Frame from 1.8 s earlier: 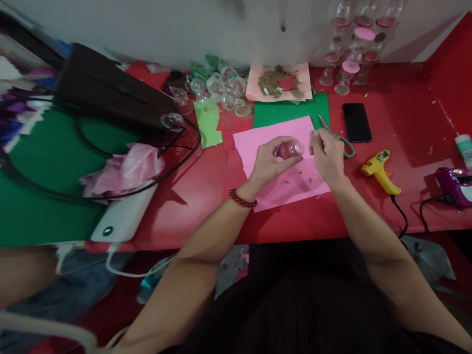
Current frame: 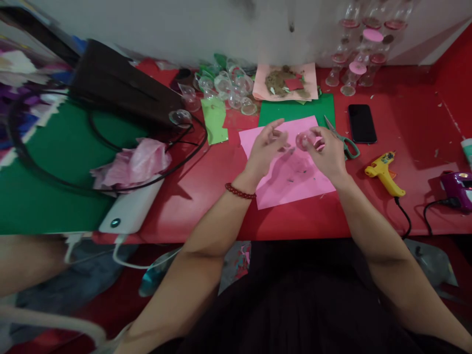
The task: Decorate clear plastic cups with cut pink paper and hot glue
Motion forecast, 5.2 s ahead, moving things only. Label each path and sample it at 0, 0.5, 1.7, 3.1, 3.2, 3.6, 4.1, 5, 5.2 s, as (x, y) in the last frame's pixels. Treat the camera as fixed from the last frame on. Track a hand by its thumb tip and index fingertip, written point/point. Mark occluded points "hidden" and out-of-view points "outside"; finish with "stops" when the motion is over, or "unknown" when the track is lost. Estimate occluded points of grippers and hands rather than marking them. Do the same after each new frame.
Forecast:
clear plastic cup: (316, 143) (288, 145) (288, 152) (288, 152) (289, 151) (290, 152) (287, 149) (292, 152) (287, 150)
left hand: (291, 133)/(289, 124) (281, 122)/(299, 141) (292, 132)/(293, 143) (288, 129)/(290, 143) (287, 130)/(290, 144) (289, 131)/(291, 145) (287, 126)/(290, 141) (292, 131)/(293, 145) (285, 130)/(290, 144)
right hand: (301, 142)/(304, 134) (296, 143)/(292, 137) (294, 151)/(291, 158) (294, 149)/(290, 152) (295, 149)/(292, 154) (298, 149)/(295, 157) (298, 149)/(298, 152) (286, 151)/(294, 140) (287, 153)/(291, 139)

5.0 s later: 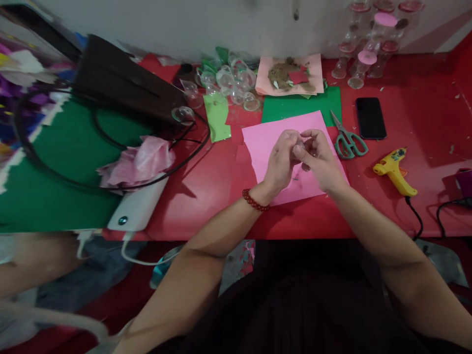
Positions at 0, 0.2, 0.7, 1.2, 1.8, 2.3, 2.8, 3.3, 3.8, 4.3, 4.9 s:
clear plastic cup: (297, 149) (292, 147) (292, 146) (283, 143) (275, 123) (287, 137) (292, 140) (294, 141) (292, 140) stops
yellow hot glue gun: (392, 169) (392, 169) (392, 169) (392, 171) (418, 144) (347, 134) (341, 143) (341, 144) (341, 144) (340, 144) (336, 149)
left hand: (297, 127)/(298, 142) (290, 126)/(295, 141) (288, 131)/(295, 139) (285, 127)/(281, 129) (277, 112)/(281, 115) (286, 120)/(293, 116) (287, 119)/(298, 123) (288, 118)/(302, 124) (287, 117)/(301, 126) (282, 113)/(299, 125) (280, 112)/(296, 126)
right hand: (291, 148)/(299, 136) (292, 150)/(296, 135) (290, 148)/(296, 134) (381, 158)/(385, 172) (394, 157)/(398, 153) (336, 142)/(334, 153) (331, 152)/(332, 158) (328, 153)/(335, 161) (326, 155)/(333, 159) (325, 156)/(333, 159) (321, 160)/(329, 163)

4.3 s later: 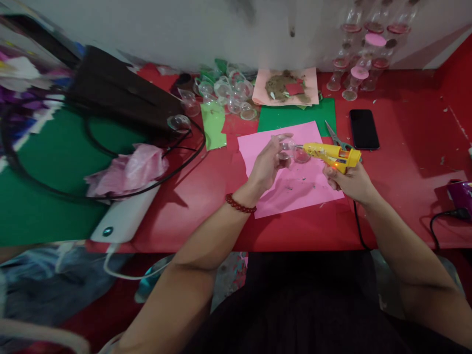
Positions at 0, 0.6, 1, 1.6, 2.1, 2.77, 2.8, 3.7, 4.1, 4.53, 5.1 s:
clear plastic cup: (285, 150) (285, 149) (287, 151) (286, 150) (287, 150) (284, 149) (284, 149) (274, 138) (280, 139) (305, 150) (321, 137)
yellow hot glue gun: (333, 156) (329, 160) (334, 156) (332, 157) (331, 159) (333, 156) (334, 156) (397, 168) (395, 170) stops
left hand: (276, 124)/(294, 135) (275, 124)/(290, 137) (282, 132)/(294, 140) (279, 130)/(291, 138) (279, 131)/(291, 138) (278, 127)/(291, 138) (278, 127)/(291, 138) (268, 120)/(282, 126) (288, 139)/(276, 122) (307, 162)/(293, 120) (307, 163)/(305, 143)
right hand: (319, 167)/(327, 170) (315, 171)/(324, 173) (318, 166)/(329, 175) (317, 169)/(326, 171) (316, 170)/(321, 171) (318, 166)/(326, 173) (317, 166)/(326, 173) (389, 178)/(399, 166) (360, 131)/(354, 135) (308, 152)/(304, 152) (325, 132)/(328, 139)

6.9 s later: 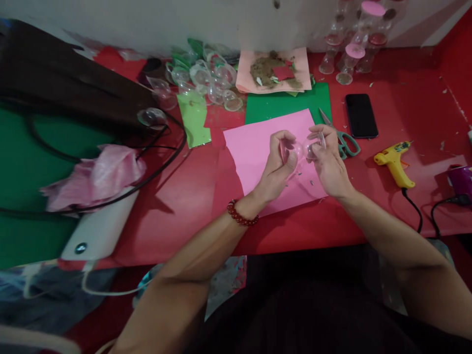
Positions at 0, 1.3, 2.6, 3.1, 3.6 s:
clear plastic cup: (315, 147) (314, 150) (301, 161) (312, 144) (299, 138)
clear plastic cup with red base: (291, 151) (290, 153) (277, 164) (289, 151) (291, 149)
left hand: (297, 154)/(293, 139) (295, 160)/(294, 140) (264, 117)/(296, 130) (303, 162)/(297, 145) (305, 163)/(297, 138)
right hand: (311, 144)/(305, 131) (309, 148)/(304, 136) (299, 156)/(298, 154) (290, 163)/(305, 125) (348, 121)/(331, 134)

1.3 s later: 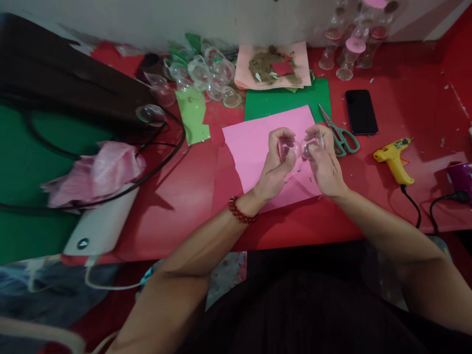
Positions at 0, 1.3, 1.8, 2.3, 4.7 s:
clear plastic cup: (313, 147) (300, 157) (311, 140) (298, 134) (258, 109)
clear plastic cup with red base: (288, 149) (276, 161) (288, 148) (290, 146) (258, 127)
left hand: (293, 156)/(293, 137) (262, 113)/(295, 126) (302, 159)/(296, 141) (303, 159)/(296, 135) (277, 125)/(265, 118)
right hand: (307, 144)/(303, 133) (298, 152)/(296, 150) (289, 159)/(304, 121) (347, 116)/(330, 130) (296, 155)/(300, 159)

